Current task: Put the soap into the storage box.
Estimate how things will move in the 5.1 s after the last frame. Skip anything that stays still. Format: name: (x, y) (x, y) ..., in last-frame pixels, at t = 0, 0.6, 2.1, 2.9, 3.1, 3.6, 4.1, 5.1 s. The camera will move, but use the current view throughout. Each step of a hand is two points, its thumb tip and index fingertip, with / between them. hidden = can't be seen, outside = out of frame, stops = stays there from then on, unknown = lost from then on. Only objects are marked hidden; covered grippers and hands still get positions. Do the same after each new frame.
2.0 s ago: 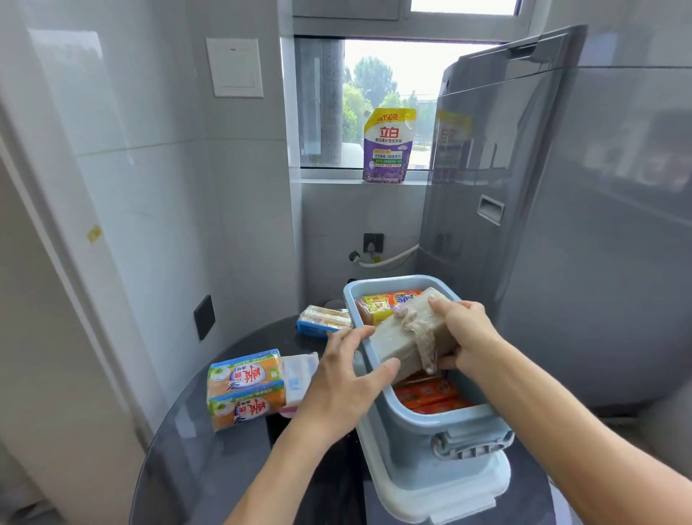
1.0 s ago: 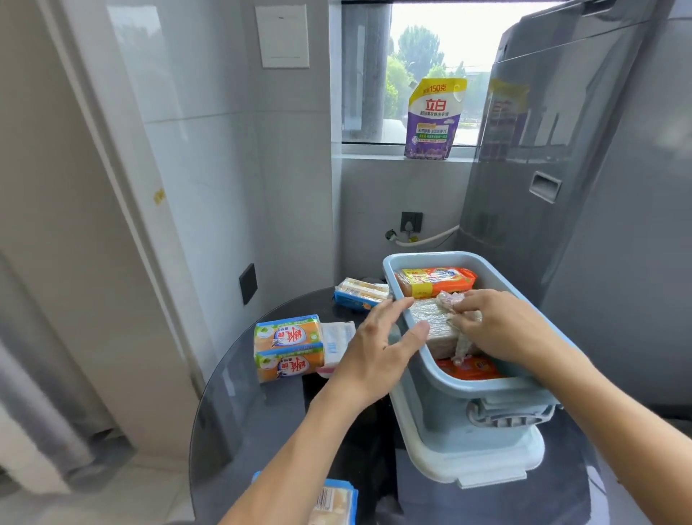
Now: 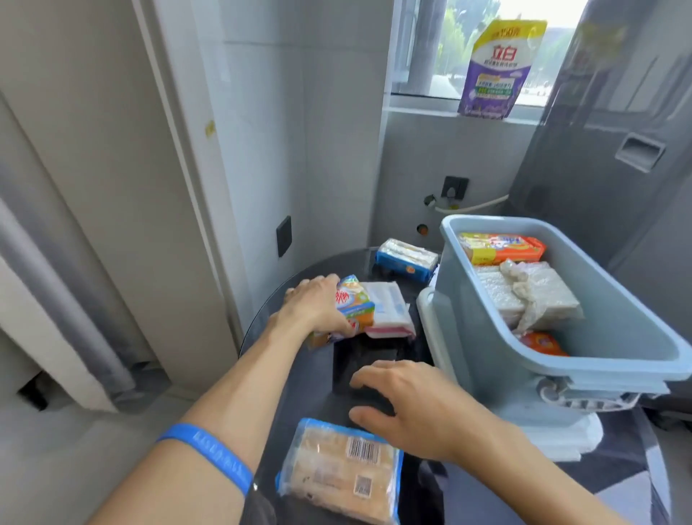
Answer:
tan soap in clear, blue-edged wrapper: (342, 470) (383, 351) (536, 330) (536, 330) (536, 330) (536, 330) (538, 326) (541, 317)
orange soap pack with blue side: (408, 261) (408, 261) (408, 261) (420, 265) (419, 236) (567, 234) (569, 328) (568, 348)
orange and green soap twin pack: (344, 307) (325, 324) (343, 302) stops
left hand: (353, 334)/(336, 297) (365, 290)/(345, 268) (442, 268)/(437, 239) (420, 273)/(406, 259) (424, 248)/(403, 231) (628, 224)/(552, 253) (568, 330)/(553, 306) (526, 334)/(532, 306)
right hand: (349, 414)/(353, 384) (380, 366)/(393, 300) (490, 260)/(485, 247) (500, 235)/(489, 263) (498, 241)/(485, 257) (589, 266)/(607, 183) (597, 347)/(581, 315) (588, 357)/(560, 342)

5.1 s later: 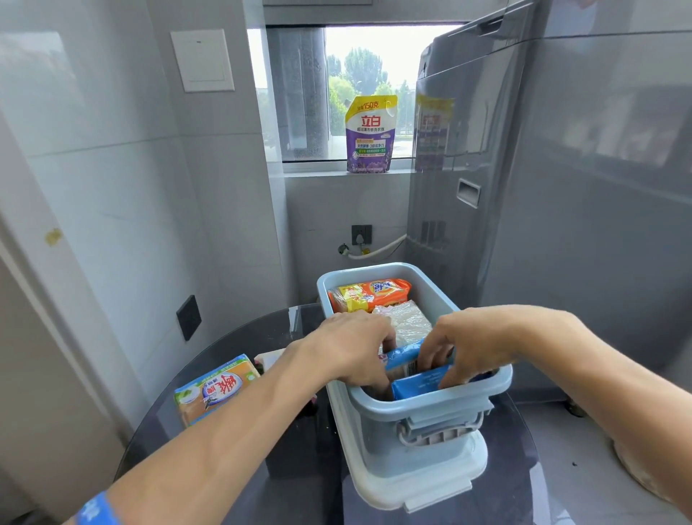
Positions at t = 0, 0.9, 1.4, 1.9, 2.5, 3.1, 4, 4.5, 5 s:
tied bundle of pale soap bars: (404, 324) (404, 324) (404, 324) (402, 347) (399, 337) (386, 334) (391, 325) (388, 322) (380, 326)
tan soap in clear, blue-edged wrapper: (396, 359) (310, 300) (293, 426) (291, 438) stops
orange soap pack with blue side: (424, 382) (453, 292) (439, 310) (463, 293) (455, 294) (460, 296) (459, 296) (456, 293) (453, 292)
left hand: (390, 377)/(394, 348) (303, 300)/(293, 290) (285, 416)/(287, 394) (414, 337)/(423, 312) (401, 369)/(396, 309) (398, 326)/(394, 320) (385, 334)/(410, 285) (371, 334)/(387, 299) (408, 308)/(392, 279)
right hand: (438, 388)/(419, 378) (461, 283)/(453, 292) (457, 291)/(464, 278) (476, 281)/(494, 269) (468, 283)/(485, 270) (474, 284)/(490, 272) (471, 283)/(488, 270) (472, 282)/(488, 271) (465, 282)/(481, 270)

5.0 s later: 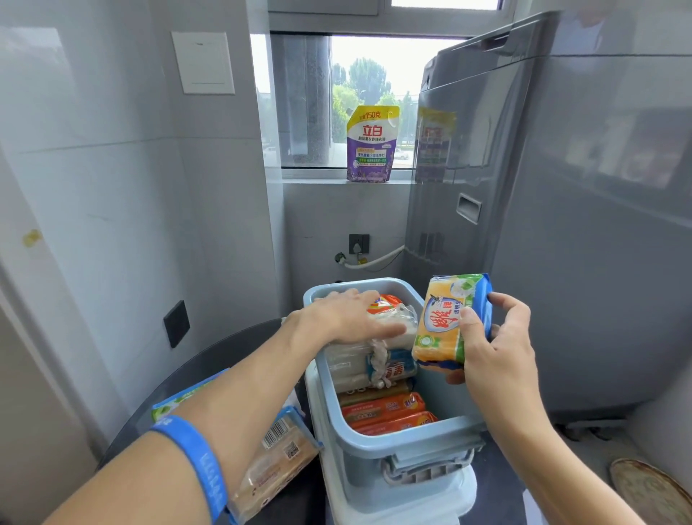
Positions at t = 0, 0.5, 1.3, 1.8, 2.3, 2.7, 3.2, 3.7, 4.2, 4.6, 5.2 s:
tied bundle of pale soap bars: (373, 346) (370, 348) (367, 348) (350, 343) (350, 343) (350, 343) (350, 343) (368, 350) (360, 333) (365, 344) (349, 366)
orange soap pack with blue side: (452, 320) (430, 325) (406, 381) (414, 386) stops
white and pink rose soap pack: (254, 378) (254, 378) (254, 378) (254, 378) (264, 387) (278, 377) (294, 291) (469, 286) (448, 296) (452, 294) (400, 303)
left hand: (404, 328)/(387, 295) (408, 349)/(394, 319) (391, 347)/(400, 304) (365, 301)/(363, 291) (282, 394)/(266, 387) (296, 385)/(267, 373) (305, 300)/(287, 278) (407, 362)/(411, 317) (382, 436)/(368, 421) (411, 333)/(401, 321) (393, 329)/(386, 341)
right hand: (464, 305)/(481, 293) (431, 321)/(447, 297) (424, 374)/(438, 369) (426, 351)/(444, 369) (322, 392)/(326, 394) (335, 387)/(341, 397) (363, 319)/(365, 307) (454, 275)/(476, 262) (434, 292)/(458, 265) (439, 293)/(466, 265) (392, 295)/(409, 287)

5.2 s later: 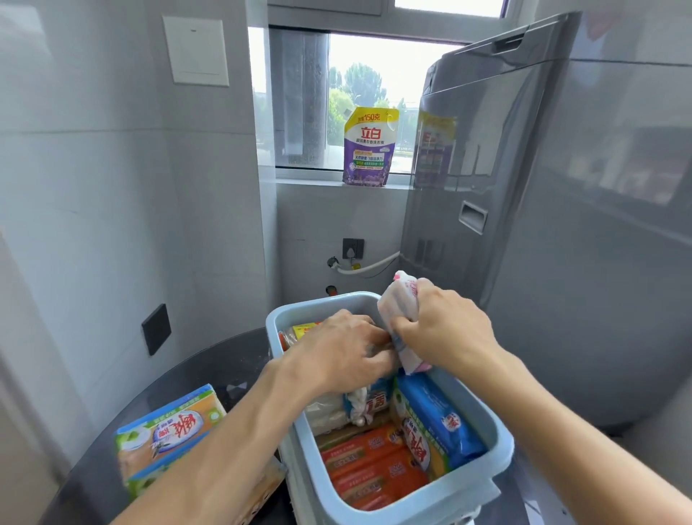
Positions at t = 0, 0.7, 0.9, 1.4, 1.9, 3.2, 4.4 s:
tied bundle of pale soap bars: (348, 390) (344, 370) (350, 370) (353, 371) (369, 407) (369, 407) (376, 356)
white and pink rose soap pack: (404, 319) (386, 313) (387, 307) (453, 372) (467, 381) outside outside
orange Tide soap pack: (301, 333) (301, 333) (301, 333) (301, 333) (301, 333) (301, 333) (335, 345)
light blue storage box: (384, 422) (384, 422) (384, 422) (384, 422) (399, 450) (411, 436) (411, 402)
pale storage box lid: (303, 498) (303, 498) (303, 498) (303, 498) outside outside outside
left hand: (397, 348)/(387, 360) (386, 370)/(366, 356) (388, 365)/(373, 336) (377, 350)/(360, 327) (303, 389)/(297, 378) (283, 370)/(303, 370) (333, 371)/(326, 363)
right hand: (396, 310)/(414, 300) (380, 307)/(394, 299) (383, 301)/(394, 292) (436, 364)/(457, 323) (458, 381)/(456, 327) outside/(335, 483) (347, 370)/(390, 359)

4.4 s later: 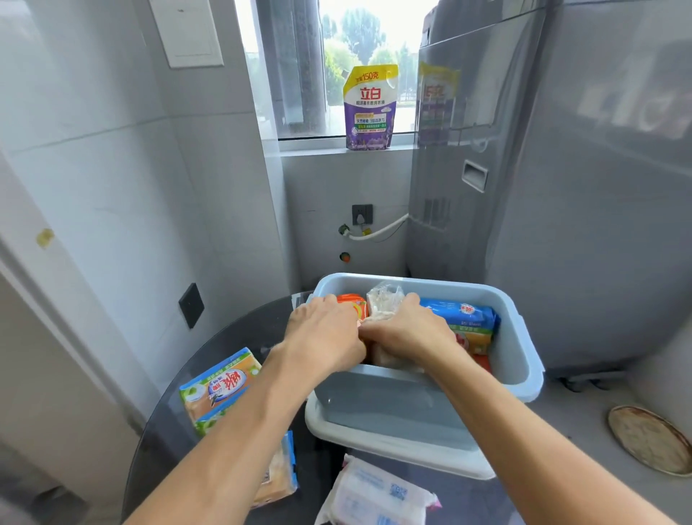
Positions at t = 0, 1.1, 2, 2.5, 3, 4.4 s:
tied bundle of pale soap bars: (385, 314) (449, 435) (407, 471) stops
orange soap pack with blue side: (460, 326) (460, 326) (460, 326) (432, 316) (431, 320) (349, 347)
orange Tide soap pack: (348, 307) (288, 340) (297, 466) stops
white and green soap pack: hidden (357, 346) (357, 346) (358, 343) (356, 347) (347, 306)
left hand: (349, 329)/(343, 324) (277, 361)/(314, 286) (294, 367)/(286, 377) (361, 354)/(357, 342) (371, 342)/(359, 327) (339, 323)/(324, 292)
right hand: (361, 327)/(399, 316) (458, 420)/(422, 384) (407, 429)/(384, 417) (424, 320)/(428, 304) (417, 325)/(434, 313) (362, 324)/(367, 303)

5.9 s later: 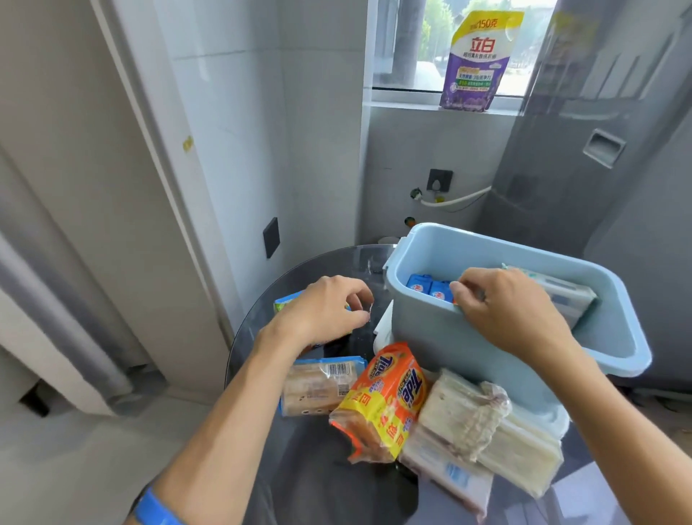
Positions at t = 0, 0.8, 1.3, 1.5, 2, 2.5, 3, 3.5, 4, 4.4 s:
orange and green soap twin pack: (292, 305) (292, 305) (292, 305) (292, 305) (292, 305) (292, 305) (324, 312) (405, 216) (437, 276) (437, 280)
white and pink rose soap pack: (447, 469) (418, 444) (512, 427) (551, 285) (456, 268) (466, 277) (463, 270) (490, 254) stops
left hand: (365, 313)/(373, 304) (399, 416)/(404, 343) (425, 294)/(432, 275) (448, 280)/(442, 287) (444, 287)/(422, 316) (444, 290)/(425, 321) (327, 344)/(310, 291) (436, 216)/(402, 200) (437, 285)/(438, 271) (425, 281)/(435, 287)
right hand: (458, 281)/(470, 301) (422, 524)/(437, 464) (516, 395)/(503, 364) (544, 268)/(510, 257) (453, 276)/(456, 246) (478, 274)/(484, 265) (457, 282)/(454, 285) (474, 216)/(456, 226) (437, 276)/(437, 272) (431, 277)/(453, 276)

